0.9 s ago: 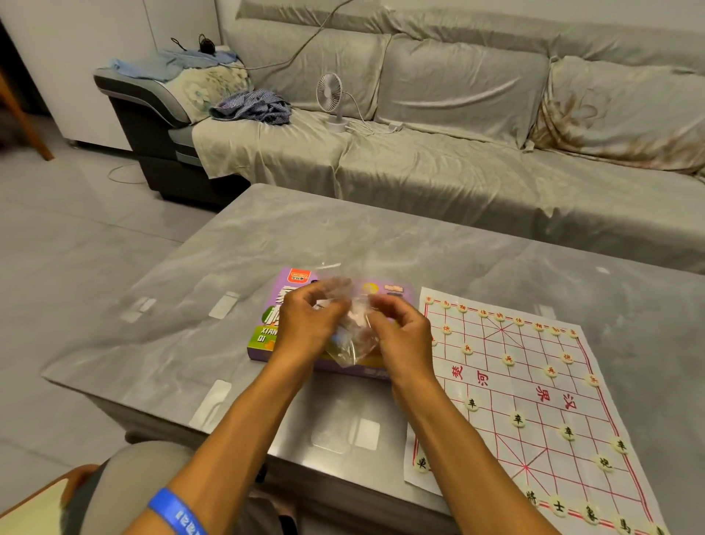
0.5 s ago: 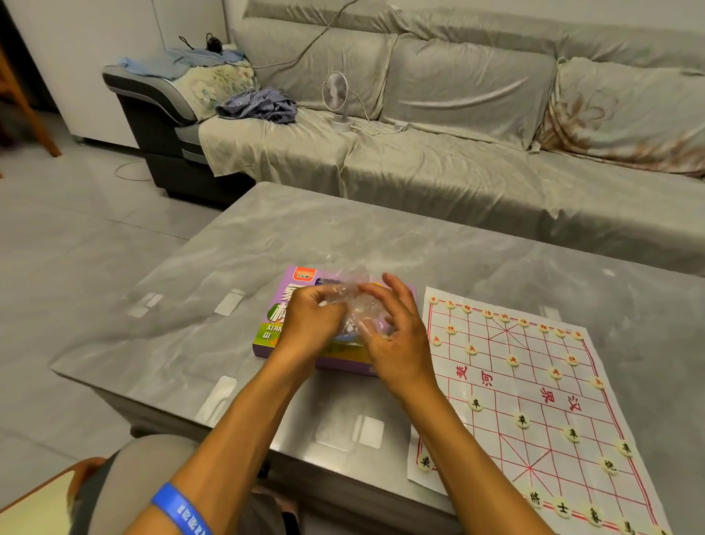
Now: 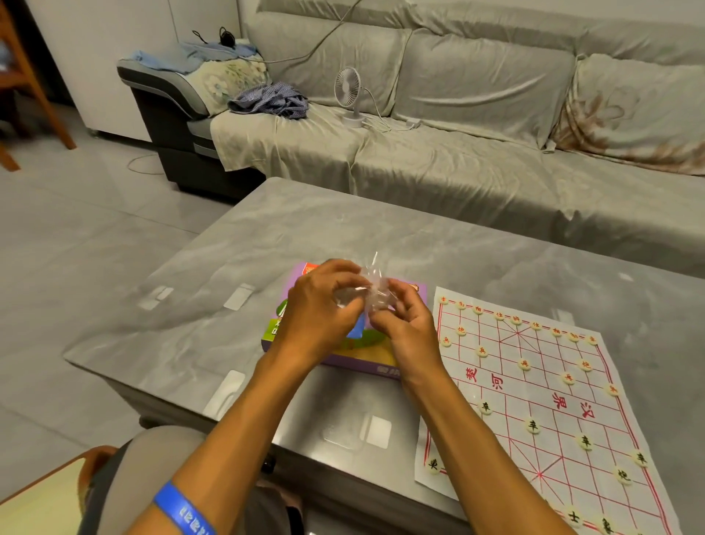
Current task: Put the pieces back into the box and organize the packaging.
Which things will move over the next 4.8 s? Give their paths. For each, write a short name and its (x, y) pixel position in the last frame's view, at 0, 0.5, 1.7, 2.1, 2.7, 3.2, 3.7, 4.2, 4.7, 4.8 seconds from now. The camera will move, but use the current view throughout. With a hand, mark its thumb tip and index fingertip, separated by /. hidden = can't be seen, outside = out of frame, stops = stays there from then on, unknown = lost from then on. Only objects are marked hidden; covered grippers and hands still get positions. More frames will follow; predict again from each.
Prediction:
clear plastic wrapper: (372, 290) (169, 299) outside hidden hidden hidden hidden hidden hidden hidden
cream trash bin swing lid: (44, 510) (44, 510) outside outside outside outside stops
left hand: (363, 293)/(367, 280) (167, 320)/(161, 305) outside outside outside/(16, 529) (108, 393)/(94, 360) (334, 313)/(332, 274) (341, 331)/(335, 294) (201, 327)/(176, 289) (128, 388)/(93, 354)
right hand: (370, 308)/(377, 282) (318, 350)/(314, 326) (315, 363)/(315, 327) (315, 363)/(315, 327) (315, 363)/(315, 327) (338, 356)/(329, 332) (386, 365)/(390, 336) (390, 364)/(391, 331) (337, 368)/(343, 323) (324, 369)/(329, 325)

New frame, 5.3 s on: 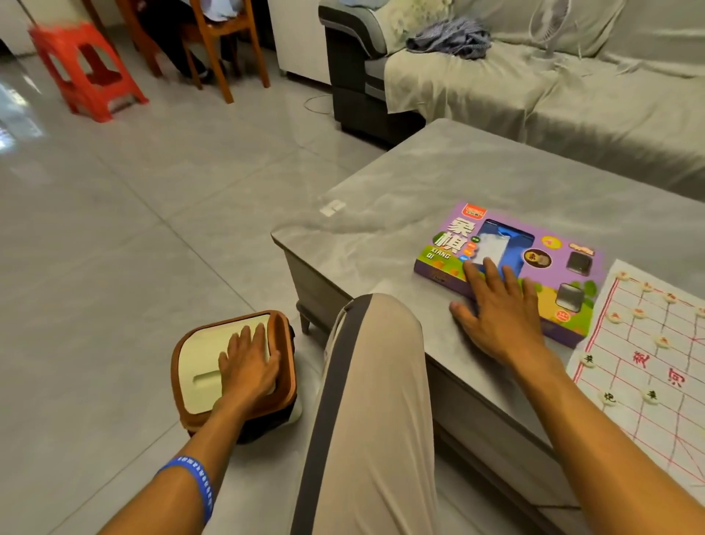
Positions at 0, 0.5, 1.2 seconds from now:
cream trash bin swing lid: (220, 364) (244, 357) (244, 357)
left hand: (278, 346)/(257, 323) (341, 267)/(323, 236) (507, 297)/(538, 278)
right hand: (455, 298)/(471, 259) (491, 299)/(506, 263) (598, 330)/(603, 302)

